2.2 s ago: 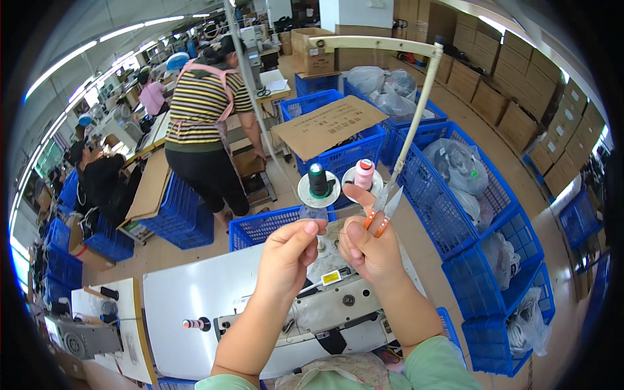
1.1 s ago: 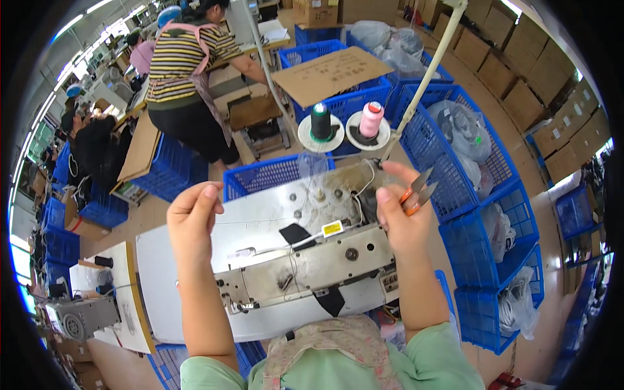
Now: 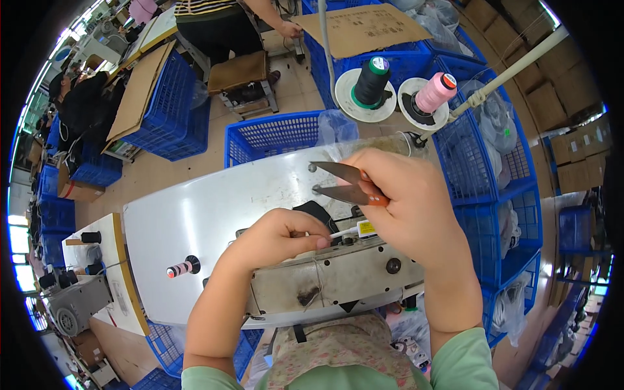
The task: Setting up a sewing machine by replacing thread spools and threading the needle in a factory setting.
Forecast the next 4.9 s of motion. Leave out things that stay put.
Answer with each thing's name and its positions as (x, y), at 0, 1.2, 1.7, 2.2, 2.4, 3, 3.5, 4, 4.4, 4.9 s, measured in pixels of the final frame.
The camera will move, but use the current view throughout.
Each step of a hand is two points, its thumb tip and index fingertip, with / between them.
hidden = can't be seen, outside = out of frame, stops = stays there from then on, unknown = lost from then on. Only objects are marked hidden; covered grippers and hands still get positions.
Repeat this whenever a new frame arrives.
orange-handled thread snips: (356, 187) (263, 178) (259, 168) (358, 126) (462, 102) (502, 101) (539, 96) (536, 93) (568, 68) (533, 44)
black sewing thread strand: (333, 229) (236, 219) (242, 211) (212, 232) (212, 214) hidden hidden (477, 52) (471, 30) (441, 20)
left hand: (322, 240)/(320, 239) (216, 266)/(216, 266) (226, 257)/(227, 260) (196, 195)/(198, 196) (205, 165)/(206, 166) unknown
right hand: (354, 190)/(357, 180) (290, 179)/(281, 162) (264, 179)/(265, 166) (338, 129)/(346, 120) (435, 92)/(438, 90) (489, 104)/(490, 107) (524, 80)/(525, 93) (498, 59)/(490, 55) (512, 34)/(498, 27) (464, 12)/(454, 8)

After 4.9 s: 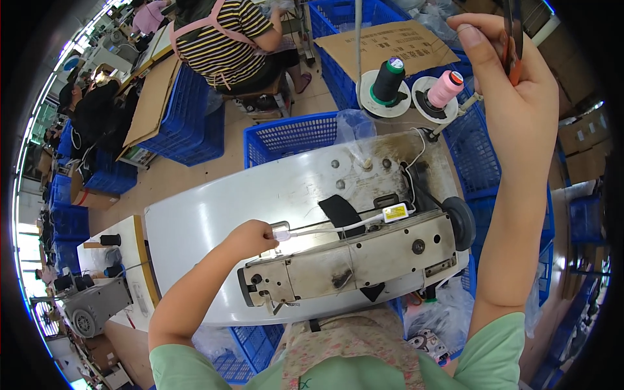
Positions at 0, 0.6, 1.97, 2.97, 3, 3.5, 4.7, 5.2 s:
orange-handled thread snips: (513, 47) (473, 59) hidden (472, 83) (481, 85) (495, 169) (428, 216) (435, 196)
black sewing thread strand: (446, 29) (410, 45) (360, 204) (384, 83) (393, 80) (433, 137) (395, 202) (386, 203)
left hand: (276, 244)/(267, 243) (258, 249)/(256, 250) (358, 208)/(358, 200) (307, 99)/(316, 93) (315, 94)/(323, 91) (376, 144)/(409, 134) (382, 207)/(384, 148) (388, 212)/(380, 146)
right hand: (464, 30)/(456, 25) (417, 50)/(415, 41) unknown

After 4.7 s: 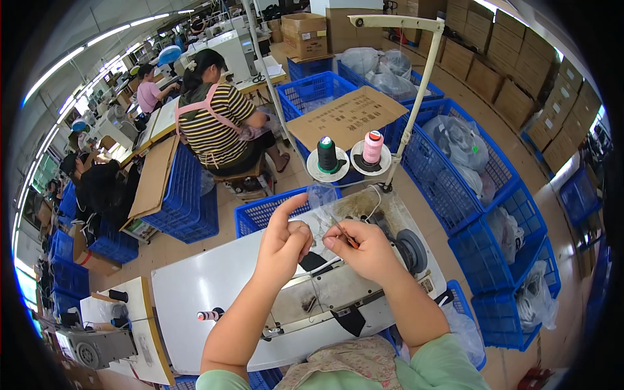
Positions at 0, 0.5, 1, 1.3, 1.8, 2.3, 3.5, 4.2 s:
orange-handled thread snips: (344, 235) (341, 220) (337, 218) (352, 211) (346, 231) (343, 233) (343, 226) (339, 228)
left hand: (306, 232)/(304, 199) (312, 235)/(303, 198) (317, 240)/(306, 202) (312, 236)/(312, 232) (310, 233)/(314, 232) (311, 235)/(313, 234) (307, 237)/(309, 240) (298, 227)/(306, 231)
right hand: (329, 240)/(331, 237) (317, 229)/(316, 229) (316, 230)/(318, 230) (326, 220)/(328, 221) (323, 233)/(327, 233) (321, 234)/(324, 234) (318, 232)/(320, 233) (319, 235)/(311, 230)

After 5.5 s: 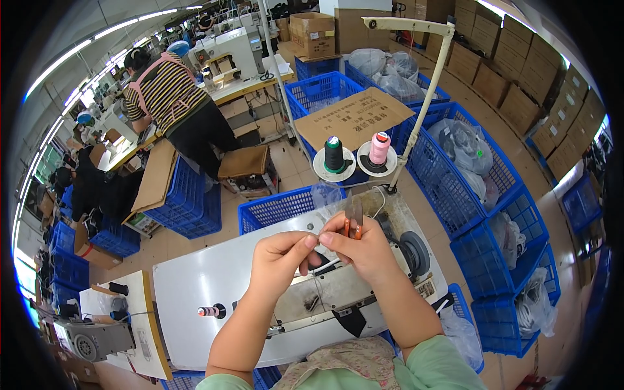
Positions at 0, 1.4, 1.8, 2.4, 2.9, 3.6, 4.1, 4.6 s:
orange-handled thread snips: (354, 220) (340, 228) (346, 237) (344, 237) (346, 227) (355, 230) (354, 258) (326, 261)
black sewing thread strand: (318, 237) (313, 242) (312, 242) (313, 243) (317, 248) (328, 245) (327, 245) (306, 255)
left hand: (313, 238)/(320, 243) (312, 246)/(317, 242) (305, 239)/(310, 236) (309, 242)/(313, 238) (319, 256)/(320, 254) (313, 254)/(317, 248) (310, 243)/(323, 251) (295, 256)/(304, 265)
right hand: (323, 237)/(325, 237) (315, 246)/(317, 252) (320, 248)/(319, 251) (318, 245)/(316, 245) (321, 247)/(317, 245) (333, 233)/(340, 234) (348, 260)/(344, 246) (313, 263)/(318, 249)

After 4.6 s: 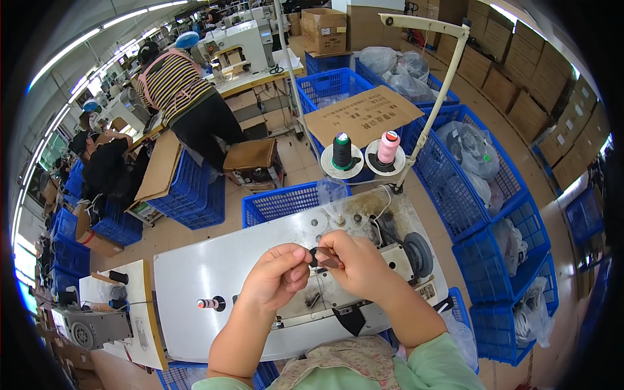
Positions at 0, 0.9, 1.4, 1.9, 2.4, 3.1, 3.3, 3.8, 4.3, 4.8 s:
orange-handled thread snips: (331, 258) (333, 275) (347, 255) (349, 238) (323, 244) (349, 277) (350, 281) (353, 276) (366, 249) (360, 249)
black sewing thread strand: (311, 252) (307, 256) (312, 261) (316, 271) (311, 280) (307, 269) (306, 261) (317, 261) (324, 250) (323, 245)
left hand: (300, 252)/(309, 262) (299, 254)/(295, 252) (307, 265)/(304, 263) (314, 274)/(308, 269) (311, 279)/(305, 275) (300, 262)/(296, 261) (302, 263)/(300, 262) (308, 263)/(311, 259) (313, 252)/(313, 251) (302, 243)/(306, 252)
right hand: (317, 260)/(324, 246) (316, 263)/(321, 255) (318, 258)/(317, 254) (320, 262)/(321, 240) (319, 269)/(305, 253) (316, 277)/(319, 266) (316, 269)/(315, 261) (324, 266)/(325, 257) (336, 249)/(333, 244) (336, 245)/(332, 242)

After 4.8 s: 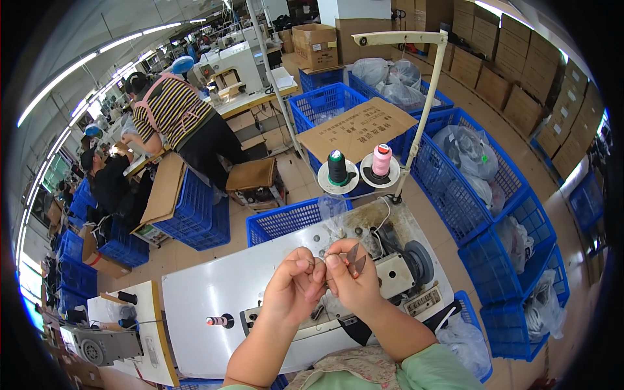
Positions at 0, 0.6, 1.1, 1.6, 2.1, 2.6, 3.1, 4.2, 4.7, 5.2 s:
orange-handled thread snips: (354, 261) (353, 254) (386, 271) (444, 247) (458, 254) (450, 252) (447, 244) (415, 120) (412, 123) (444, 194)
black sewing thread strand: (320, 259) (324, 264) (324, 254) (289, 242) (373, 232) hidden hidden hidden hidden hidden
left hand: (300, 258)/(304, 266) (317, 266)/(317, 268) (281, 243)/(279, 242) (282, 243)/(277, 247) (369, 231)/(366, 233) (391, 201)/(402, 183) (290, 231)/(277, 231) (375, 240)/(374, 232) (386, 223)/(386, 208) (389, 163)/(370, 152)
right hand: (332, 258)/(328, 256) (332, 253)/(327, 253) (375, 270)/(368, 263) (435, 254)/(439, 242) (454, 259)/(458, 247) (447, 257)/(450, 248) (445, 248)/(447, 239) (422, 130)/(423, 123) (420, 131)/(419, 126) (443, 201)/(444, 189)

